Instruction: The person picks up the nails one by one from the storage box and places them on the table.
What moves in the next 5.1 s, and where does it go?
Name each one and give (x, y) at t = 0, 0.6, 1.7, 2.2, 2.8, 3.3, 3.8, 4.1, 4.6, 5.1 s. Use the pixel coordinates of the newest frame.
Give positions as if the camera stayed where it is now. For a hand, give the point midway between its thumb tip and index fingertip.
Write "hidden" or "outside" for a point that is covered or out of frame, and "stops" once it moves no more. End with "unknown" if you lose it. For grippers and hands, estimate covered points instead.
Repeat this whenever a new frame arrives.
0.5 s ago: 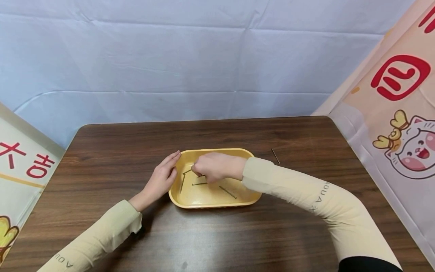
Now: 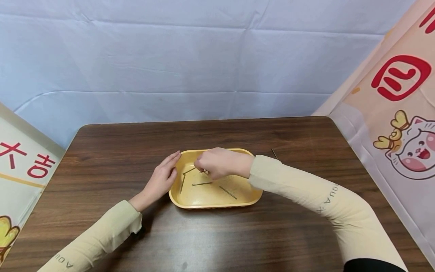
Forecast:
thin metal nail: (204, 172) (210, 167) (223, 160) (233, 157) (241, 154) (252, 152) (262, 149) (268, 147) (275, 147) (278, 148)
right hand: (211, 172) (220, 167) (234, 159) (242, 154) (251, 153) (262, 150) (269, 148) (275, 147) (283, 148) (290, 150)

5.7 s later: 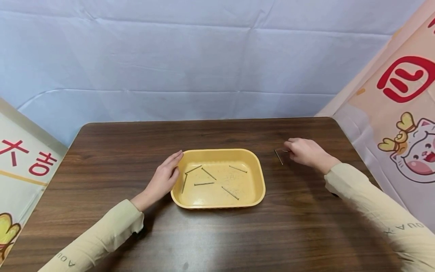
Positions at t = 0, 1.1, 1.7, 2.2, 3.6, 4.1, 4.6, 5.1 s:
thin metal nail: (286, 152) (291, 155) (295, 158) stops
right hand: (297, 153) (299, 157) (295, 153) (292, 151) (280, 145) (273, 144) (266, 145) (259, 146)

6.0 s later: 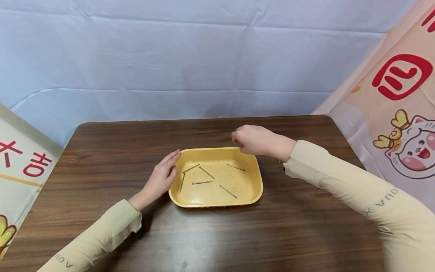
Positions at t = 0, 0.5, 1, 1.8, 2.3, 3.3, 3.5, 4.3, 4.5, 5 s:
right hand: (248, 145) (240, 149) (241, 148) (235, 155) (235, 160) (233, 162) (232, 164) (230, 168) stops

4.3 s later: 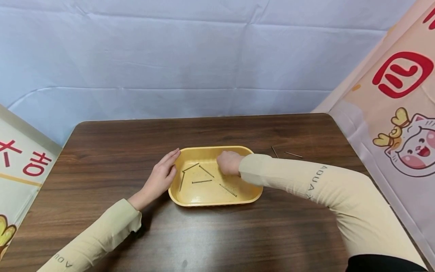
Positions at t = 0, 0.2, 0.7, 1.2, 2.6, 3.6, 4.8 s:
thin metal nail: hidden hidden hidden hidden (220, 155) (228, 149) (242, 142)
right hand: (230, 167) (229, 167) (227, 169) (230, 170) (229, 157) (235, 150) (250, 144)

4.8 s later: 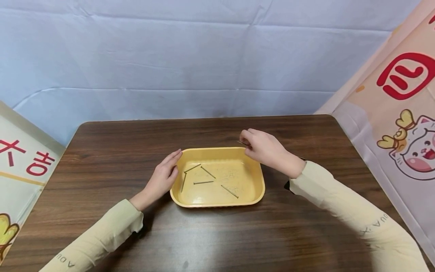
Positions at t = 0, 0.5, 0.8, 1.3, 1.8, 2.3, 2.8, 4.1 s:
thin metal nail: (244, 144) (251, 144) (257, 145) (265, 147) (272, 151) (276, 156) (279, 161) (279, 171)
right hand: (252, 145) (257, 145) (262, 146) (271, 149) (279, 154) (283, 159) (285, 162) (287, 172)

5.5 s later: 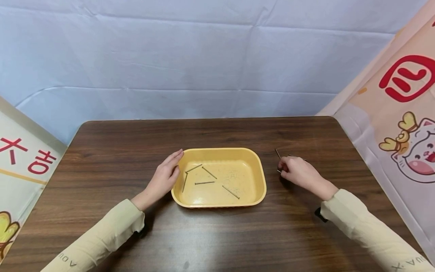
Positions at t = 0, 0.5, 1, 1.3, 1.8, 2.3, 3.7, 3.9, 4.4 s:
thin metal nail: (280, 172) (284, 175) (287, 177) stops
right hand: (286, 171) (284, 168) (281, 164) (280, 164) (277, 163) (274, 163) (261, 162) (259, 161) (254, 162)

